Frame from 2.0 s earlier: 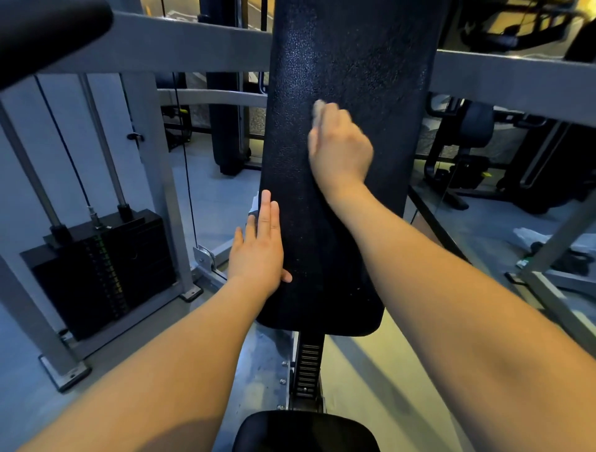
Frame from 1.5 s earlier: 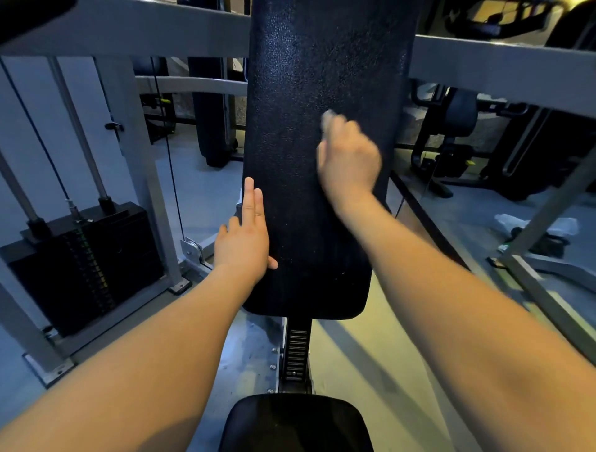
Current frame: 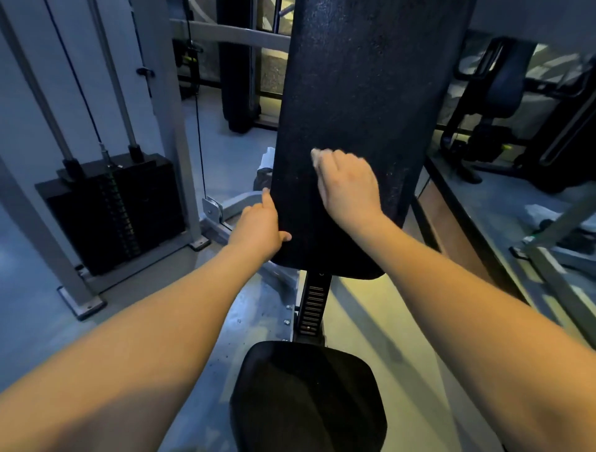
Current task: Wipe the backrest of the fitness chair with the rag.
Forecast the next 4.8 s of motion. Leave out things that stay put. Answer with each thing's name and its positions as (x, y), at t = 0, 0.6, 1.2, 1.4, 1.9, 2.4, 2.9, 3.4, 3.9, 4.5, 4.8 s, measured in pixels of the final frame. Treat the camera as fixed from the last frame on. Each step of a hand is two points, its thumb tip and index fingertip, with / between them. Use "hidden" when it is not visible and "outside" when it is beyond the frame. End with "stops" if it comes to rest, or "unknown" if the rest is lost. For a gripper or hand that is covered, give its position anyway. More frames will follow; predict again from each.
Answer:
small light gray rag: (316, 156) (279, 201) (286, 265) (306, 191) (269, 225) (290, 142) (300, 201) (300, 249) (323, 179) (355, 103) (370, 86)
left hand: (290, 234)/(261, 186) (285, 231)/(267, 186) (252, 233)/(246, 205) (260, 223)/(266, 216) (235, 236)/(227, 243) (244, 218)/(247, 214) (254, 209)/(259, 190) (269, 220)/(283, 173) (299, 212)/(307, 138) (305, 223)/(307, 138) (305, 222)/(307, 138)
right hand: (322, 162)/(325, 164) (295, 206)/(291, 204) (301, 266)/(295, 261) (321, 193)/(316, 191) (281, 235)/(278, 224) (307, 148)/(306, 143) (313, 206)/(308, 200) (314, 260)/(307, 247) (329, 194)/(330, 181) (357, 126)/(360, 92) (376, 108)/(373, 78)

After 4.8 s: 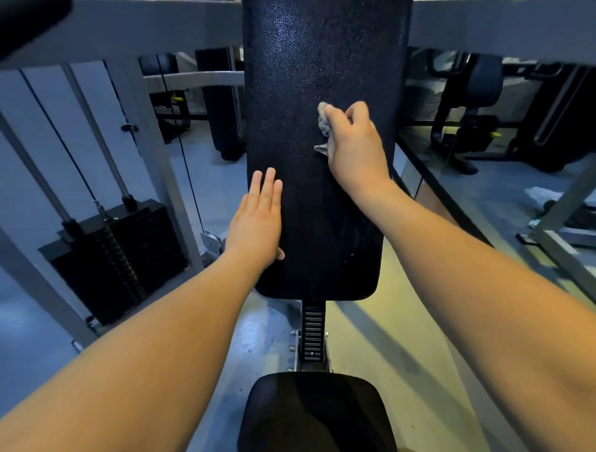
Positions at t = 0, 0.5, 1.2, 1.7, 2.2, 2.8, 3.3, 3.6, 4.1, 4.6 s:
small light gray rag: (323, 122) (301, 230) (312, 183) (324, 272) (403, 151) (390, 164) (405, 103) (395, 167) (401, 93) (399, 70)
left hand: (285, 255)/(273, 177) (285, 256)/(274, 179) (288, 257)/(274, 179) (310, 235)/(302, 174) (328, 212)/(347, 125) (330, 209)/(344, 125) stops
right hand: (333, 141)/(325, 115) (305, 252)/(308, 222) (319, 197)/(317, 174) (335, 290)/(328, 269) (414, 166)/(406, 150) (385, 165)/(380, 174) (406, 106)/(399, 117) (393, 166)/(396, 176) (403, 96)/(397, 103) (404, 80)/(398, 70)

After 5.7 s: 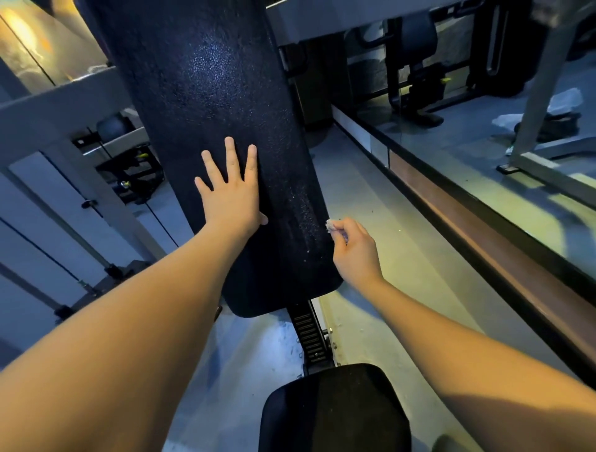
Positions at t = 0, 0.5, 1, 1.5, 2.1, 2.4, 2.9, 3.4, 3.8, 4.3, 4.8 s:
small light gray rag: (334, 228) (339, 236) (326, 190) (347, 262) (297, 238) (288, 189) (281, 201) (276, 217) (291, 223) (302, 219) (298, 225)
left hand: (269, 221)/(250, 145) (277, 257)/(251, 182) (278, 254)/(250, 181) (277, 256)/(251, 182) (276, 256)/(250, 183) stops
right hand: (336, 231)/(330, 231) (339, 237)/(332, 237) (322, 185)/(325, 194) (341, 247)/(343, 257) (309, 241)/(302, 236) (297, 195)/(290, 187) (299, 209)/(284, 200) (298, 224)/(281, 218) (311, 226)/(298, 221) (323, 225)/(306, 219) (320, 232)/(303, 224)

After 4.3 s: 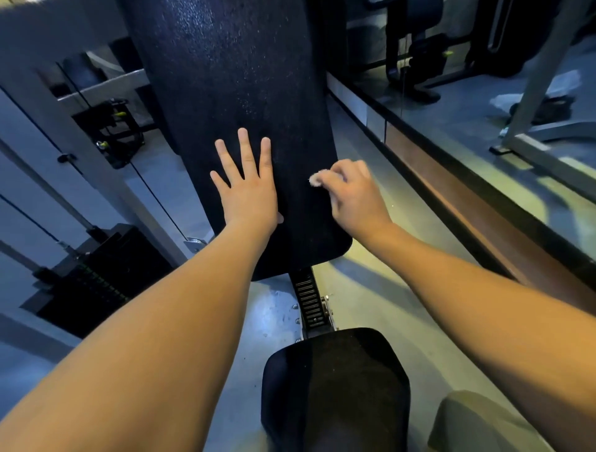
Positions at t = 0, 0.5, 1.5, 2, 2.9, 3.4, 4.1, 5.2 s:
small light gray rag: (316, 180) (311, 186) (312, 196) (300, 146) (277, 178) (253, 160) (239, 209) (213, 242)
left hand: (283, 217)/(261, 138) (282, 216)/(261, 139) (274, 245)/(255, 178) (270, 244)/(253, 178) (259, 274)/(227, 217) (252, 274)/(227, 218) (252, 275)/(225, 220) (200, 268)/(192, 284)
right hand: (338, 188)/(320, 181) (334, 195)/(316, 186) (313, 207)/(316, 194) (317, 159)/(311, 144) (290, 191)/(287, 180) (272, 170)/(263, 159) (255, 217)/(241, 203) (234, 247)/(218, 238)

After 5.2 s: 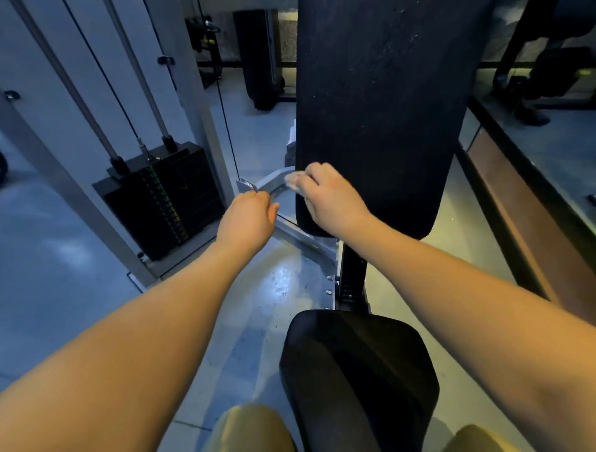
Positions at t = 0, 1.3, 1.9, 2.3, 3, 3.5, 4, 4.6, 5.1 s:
small light gray rag: (294, 181) (369, 223) (394, 173) (438, 100) (370, 236) (431, 220) (399, 259) (410, 248) (412, 209)
left hand: (274, 201)/(262, 214) (338, 222)/(340, 174) (342, 221)/(343, 169) (343, 223)/(344, 169) (348, 230)/(342, 172) (359, 234)/(343, 174) (365, 238)/(342, 174) (329, 235)/(342, 176) (327, 231)/(343, 176)
right hand: (312, 193)/(300, 179) (378, 243)/(374, 224) (386, 183)/(400, 157) (437, 132)/(440, 102) (395, 256)/(373, 238) (442, 239)/(433, 221) (417, 253)/(417, 246) (420, 245)/(415, 240) (420, 209)/(429, 199)

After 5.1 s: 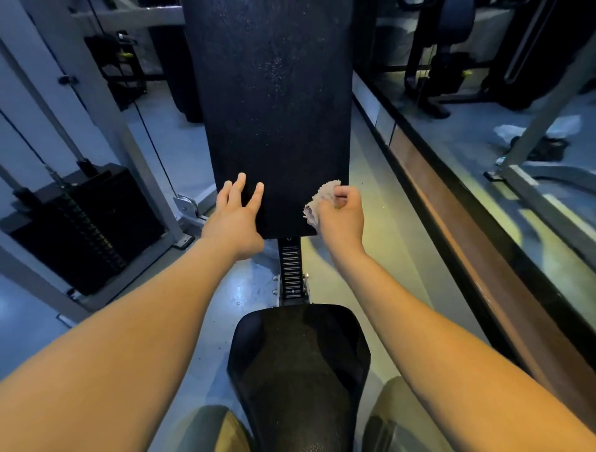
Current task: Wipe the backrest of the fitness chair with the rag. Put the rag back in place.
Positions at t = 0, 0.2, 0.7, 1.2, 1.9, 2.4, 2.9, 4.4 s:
small light gray rag: (320, 202) (310, 181) (251, 175) (229, 150) (232, 243) (240, 147) (257, 224) hidden
left hand: (250, 233)/(258, 180) (223, 223)/(226, 191) (207, 246)/(198, 262) (190, 253)/(192, 256) (194, 244)/(190, 225) (233, 148)/(238, 147) (249, 244)/(253, 234) unknown
right hand: (326, 201)/(332, 192) (316, 194)/(311, 176) (268, 192)/(257, 181) (250, 172)/(230, 151) (255, 252)/(232, 240) (260, 154)/(252, 144) (273, 245)/(263, 233) unknown

